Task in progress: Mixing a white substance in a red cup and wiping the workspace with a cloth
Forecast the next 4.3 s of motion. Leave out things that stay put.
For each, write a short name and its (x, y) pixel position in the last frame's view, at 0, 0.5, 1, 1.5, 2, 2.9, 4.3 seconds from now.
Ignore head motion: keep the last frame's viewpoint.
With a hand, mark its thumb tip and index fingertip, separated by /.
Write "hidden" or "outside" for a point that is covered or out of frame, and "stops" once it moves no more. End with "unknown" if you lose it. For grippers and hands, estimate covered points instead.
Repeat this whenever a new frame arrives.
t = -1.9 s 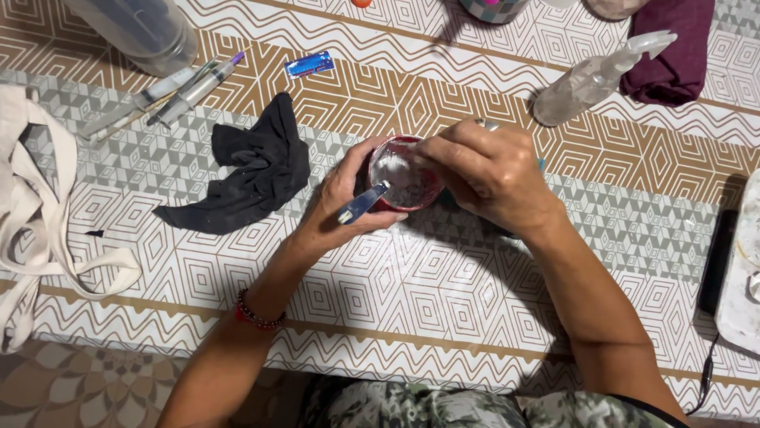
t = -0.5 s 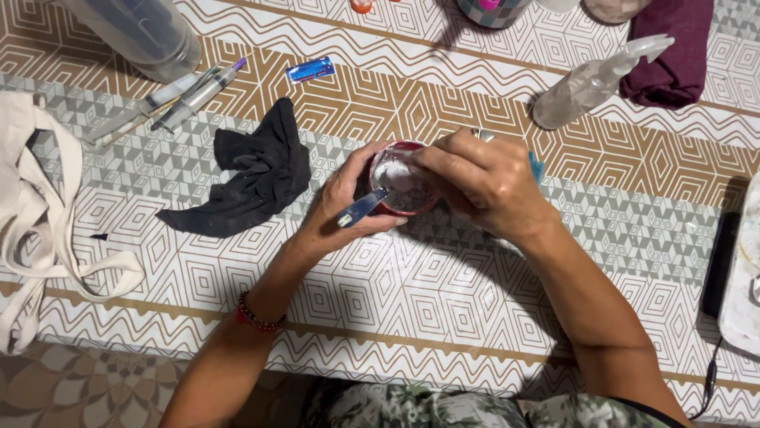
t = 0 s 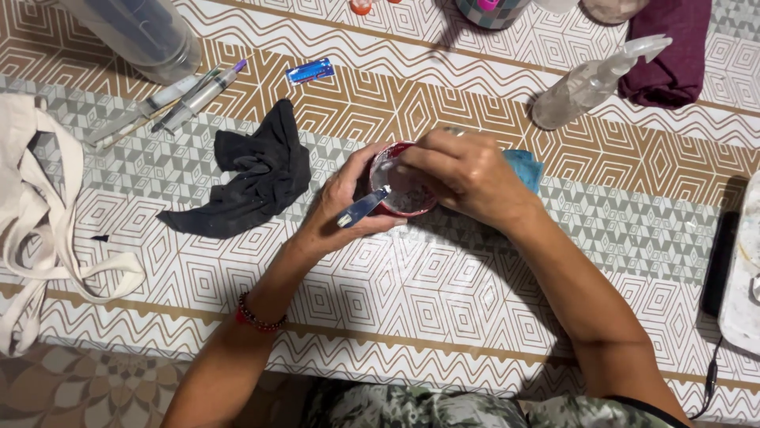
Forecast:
spoon with dark blue handle: (369, 203) (369, 203) (369, 203) (369, 203) (369, 203) (369, 203) (389, 152)
thin metal stirring tool: (394, 159) (397, 167) (400, 165) (399, 165) (406, 160) (402, 167) (446, 156)
left hand: (400, 226)/(385, 145) (398, 231)/(392, 146) (401, 233)/(396, 146) (401, 232)/(396, 146) (403, 234)/(397, 145) (404, 236)/(393, 144) (407, 161)/(395, 150)
right hand: (413, 165)/(407, 162) (419, 171)/(419, 170) (427, 165)/(423, 165) (419, 168)/(412, 168) (436, 165)/(427, 166) (423, 169)/(417, 170) (459, 156)/(458, 157)

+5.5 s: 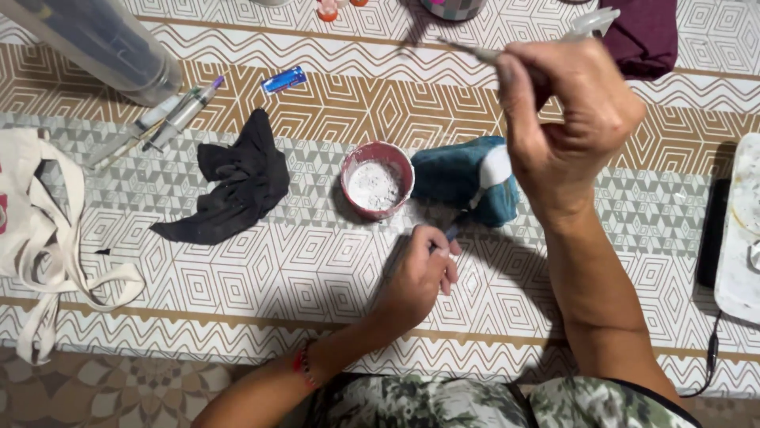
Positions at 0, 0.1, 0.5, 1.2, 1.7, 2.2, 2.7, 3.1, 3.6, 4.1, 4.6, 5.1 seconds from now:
spoon with dark blue handle: (468, 207) (464, 200) (431, 223) stops
thin metal stirring tool: (481, 53) (457, 64) (404, 130) (366, 167) (361, 167) (366, 160) (366, 166) (362, 170) (362, 174) (355, 177) stops
left hand: (441, 252)/(445, 253) (442, 240)/(448, 239) (418, 222)/(318, 165) (375, 234)/(364, 149) stops
right hand: (509, 48)/(507, 54) (487, 62)/(484, 67) (411, 128)/(415, 121) (384, 172)/(379, 170) (386, 171)/(375, 175) (389, 159)/(381, 161) (390, 168)/(381, 171) (383, 179)/(372, 172) (387, 177)/(374, 179) (375, 177)/(365, 177) (388, 174)/(375, 175) (378, 171)/(371, 175)

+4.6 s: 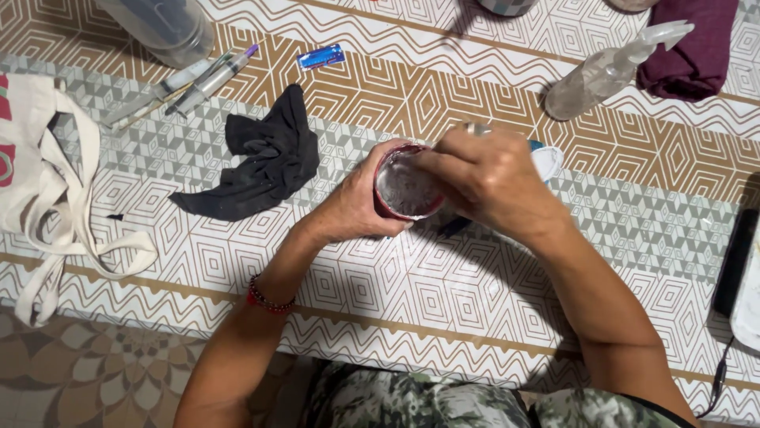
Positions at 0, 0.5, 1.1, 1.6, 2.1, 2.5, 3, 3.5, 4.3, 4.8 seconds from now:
thin metal stirring tool: (406, 159) (399, 162) (405, 156) (404, 159) (413, 159) (414, 166) (410, 163) (406, 164) (413, 174) (423, 150)
left hand: (407, 225)/(406, 138) (410, 228)/(406, 137) (408, 225)/(405, 137) (410, 230)/(406, 139) (412, 230)/(407, 141) (428, 234)/(405, 144) (419, 223)/(406, 139) (422, 225)/(410, 143) (425, 196)/(397, 139) (433, 200)/(409, 142)
right hand: (435, 167)/(422, 167) (422, 163)/(415, 166) (435, 160)/(423, 168) (425, 164)/(423, 173) (438, 170)/(431, 169) (436, 175)/(433, 179) (436, 177)/(441, 187) (430, 178)/(433, 180) (438, 183)/(438, 183) (450, 164)/(447, 164)

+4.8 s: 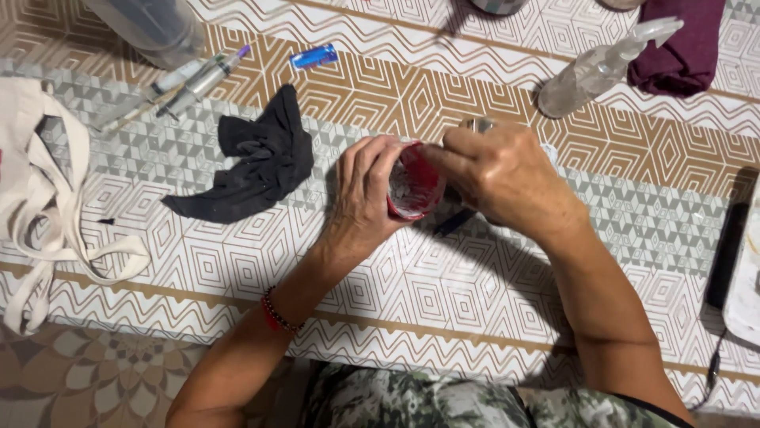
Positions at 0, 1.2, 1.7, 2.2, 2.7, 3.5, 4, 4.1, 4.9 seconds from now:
red cup of white powder: (413, 181) (414, 181) (414, 182) (400, 165) (407, 172) (413, 164) (413, 183) (409, 178) (394, 171)
thin metal stirring tool: (417, 150) (428, 160) (435, 176) (419, 140) (413, 159) (419, 141) (408, 144) stops
left hand: (428, 199)/(403, 142) (432, 198)/(405, 143) (434, 197)/(404, 145) (407, 178)/(375, 135) (418, 181)/(390, 141) (400, 223)/(372, 123) (431, 232)/(387, 141) (431, 225)/(377, 128) (410, 211)/(363, 140)
right hand: (445, 164)/(441, 163) (446, 180)/(449, 179) (448, 198)/(452, 193) (439, 155)/(440, 156) (437, 189)/(436, 186) (439, 150)/(438, 138) (416, 151)/(415, 147) (430, 143)/(427, 135) (436, 151)/(432, 144)

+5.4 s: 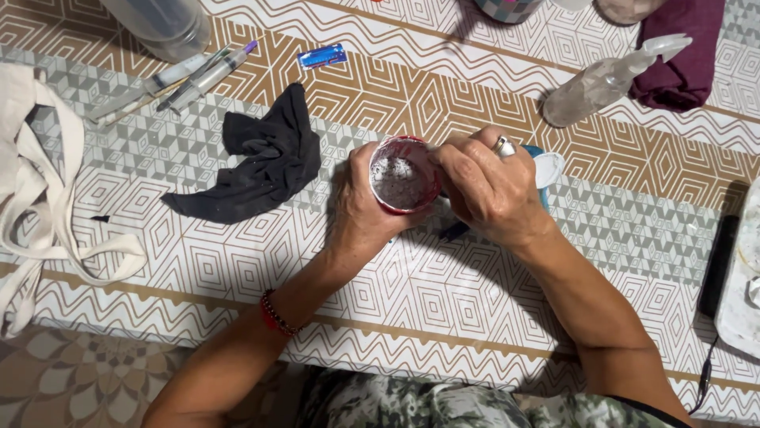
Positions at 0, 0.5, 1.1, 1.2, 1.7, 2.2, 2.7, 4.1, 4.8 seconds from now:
red cup of white powder: (405, 175) (406, 174) (406, 175) (405, 175) (405, 174) (405, 174) (406, 175) (416, 183) (417, 192)
left hand: (431, 212)/(378, 141) (430, 211)/(377, 142) (426, 211)/(377, 142) (424, 213)/(376, 141) (421, 213)/(376, 142) (418, 213)/(377, 142) (417, 215)/(378, 143) (424, 224)/(400, 150) (427, 228)/(404, 151)
right hand: (438, 161)/(434, 156) (449, 153)/(441, 152) (439, 158)/(436, 156) (435, 160)/(434, 156) (435, 159)/(432, 156) (438, 153)/(435, 152) (435, 157)/(433, 158) (431, 149)/(431, 128) (415, 157)/(408, 150)

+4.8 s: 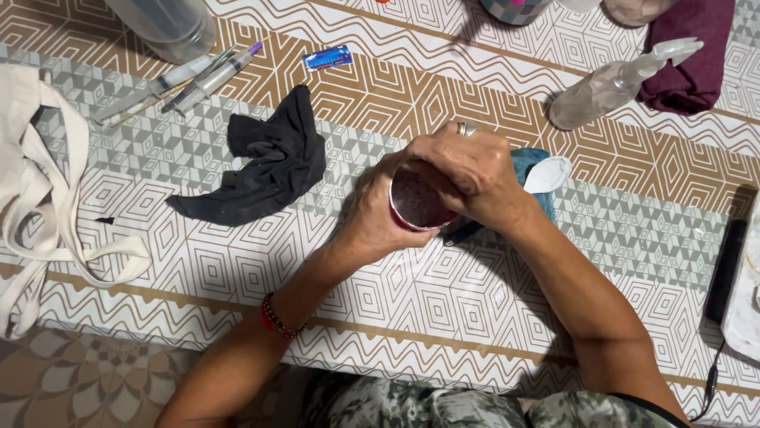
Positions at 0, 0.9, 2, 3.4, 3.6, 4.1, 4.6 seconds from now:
thin metal stirring tool: hidden (426, 149) (438, 148) (449, 144) (439, 144) (431, 161) (423, 169)
left hand: (432, 233)/(410, 155) (430, 237)/(408, 157) (422, 233)/(407, 146) (446, 238)/(386, 133) (430, 234)/(405, 132) (441, 238)/(405, 153) (434, 238)/(407, 152)
right hand: (421, 161)/(415, 154) (431, 153)/(430, 142) (448, 132)/(453, 126) (456, 138)/(459, 133) (450, 143)/(446, 138) (451, 171)/(447, 161) (437, 176)/(435, 165)

